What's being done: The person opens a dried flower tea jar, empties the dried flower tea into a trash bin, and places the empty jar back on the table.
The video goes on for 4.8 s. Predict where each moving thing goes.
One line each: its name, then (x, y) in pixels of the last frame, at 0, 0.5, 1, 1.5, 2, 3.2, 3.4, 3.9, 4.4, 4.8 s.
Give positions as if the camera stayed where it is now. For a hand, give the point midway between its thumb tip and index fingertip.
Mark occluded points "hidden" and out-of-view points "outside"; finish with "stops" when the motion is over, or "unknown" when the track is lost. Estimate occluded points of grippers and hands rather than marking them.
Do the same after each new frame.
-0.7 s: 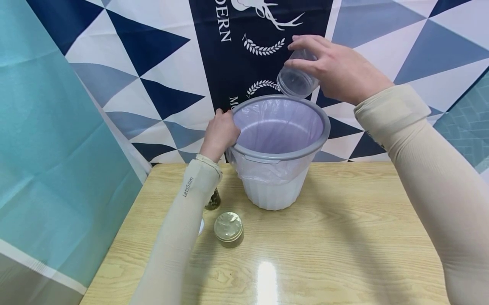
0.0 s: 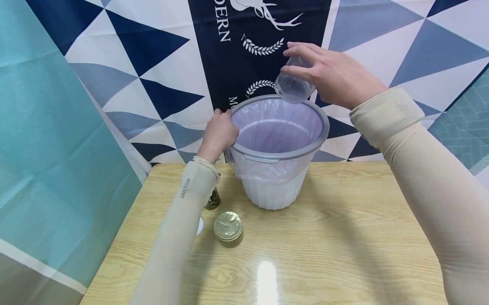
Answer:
empty clear plastic jar: (296, 80) (298, 82) (311, 84) (319, 84) (326, 102) (345, 162) (345, 170) (332, 189) (323, 199) (317, 206)
left hand: (239, 118) (240, 111) (257, 109) (296, 128) (307, 136) (326, 191) (327, 197) (322, 211) (316, 220) (313, 228)
right hand: (310, 71) (312, 79) (319, 83) (326, 85) (332, 103) (353, 158) (352, 166) (339, 186) (330, 198) (321, 205)

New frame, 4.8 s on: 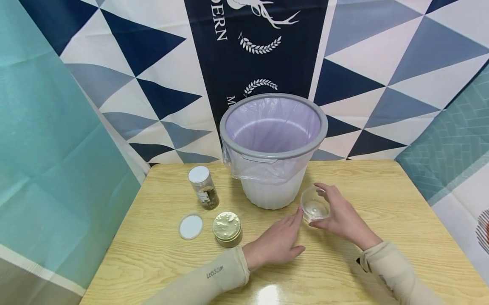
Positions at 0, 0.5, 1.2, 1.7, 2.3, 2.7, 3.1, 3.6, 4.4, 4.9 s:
empty clear plastic jar: (316, 206) (313, 212) (314, 216) stops
wide clear jar of dried flower tea: (228, 236) (228, 236) (228, 236) (228, 236) (228, 236) (228, 236) (228, 236) (228, 234) (228, 229) (225, 219)
gold metal jar lid: (227, 225) (227, 225) (227, 225) (227, 225) (227, 225) (227, 225) (227, 225) (227, 224) (227, 222) (226, 212)
left hand: (312, 228) (309, 233) (309, 235) (309, 234) (309, 229) (270, 217) (229, 217) (233, 222) (240, 226) (239, 216)
right hand: (321, 205) (318, 211) (318, 215) (319, 215) (320, 212) (313, 208) (294, 210) (280, 213) (274, 214) (274, 213)

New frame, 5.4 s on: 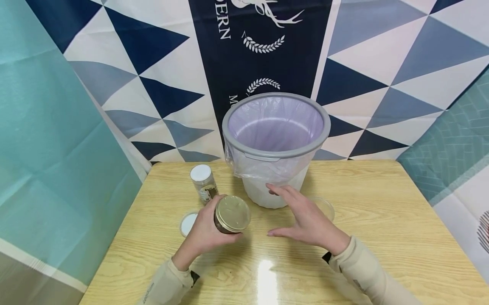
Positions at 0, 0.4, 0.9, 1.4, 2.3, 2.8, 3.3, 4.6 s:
wide clear jar of dried flower tea: (229, 219) (234, 215) (245, 210) (249, 207) (254, 203) (254, 204) stops
gold metal jar lid: (233, 213) (238, 209) (251, 205) (257, 203) (262, 200) (262, 201) (264, 208) (269, 201)
left hand: (245, 216) (249, 212) (260, 208) (264, 205) (276, 203) (277, 203) (276, 211) (272, 206)
right hand: (276, 209) (272, 199) (261, 194) (256, 194) (261, 193) (261, 195) (260, 202) (276, 194)

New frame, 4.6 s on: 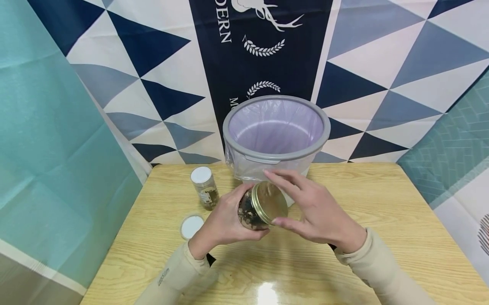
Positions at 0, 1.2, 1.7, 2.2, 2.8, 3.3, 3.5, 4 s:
right hand: (277, 196) (271, 199) (267, 205) (268, 202) (273, 205) (271, 208) stops

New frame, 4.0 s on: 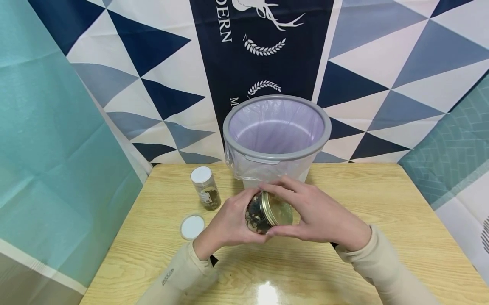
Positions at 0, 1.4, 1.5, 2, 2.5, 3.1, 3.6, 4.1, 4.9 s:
gold metal jar lid: (277, 209) (280, 215) (280, 215) (281, 212) (285, 210) (292, 208) (306, 200) (325, 188) (333, 188)
right hand: (271, 210) (275, 219) (275, 218) (273, 213) (280, 214) (288, 213) (308, 202) (329, 192) (333, 189)

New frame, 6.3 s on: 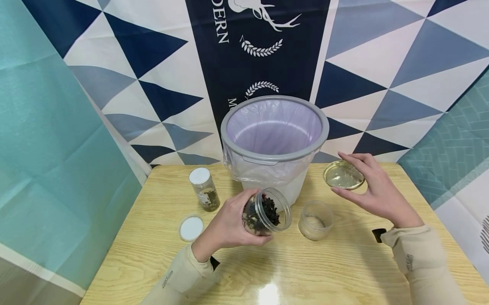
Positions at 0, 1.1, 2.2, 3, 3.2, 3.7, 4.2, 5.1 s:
wide clear jar of dried flower tea: hidden (265, 213) (264, 212) (254, 203) (247, 194) (242, 187) (234, 156) (238, 95)
gold metal jar lid: (344, 175) (342, 184) (337, 201) (334, 201) (334, 201) (334, 201) hidden hidden
right hand: (345, 172) (343, 181) (340, 199) (341, 160) (328, 141) (298, 152) (303, 153) (304, 153)

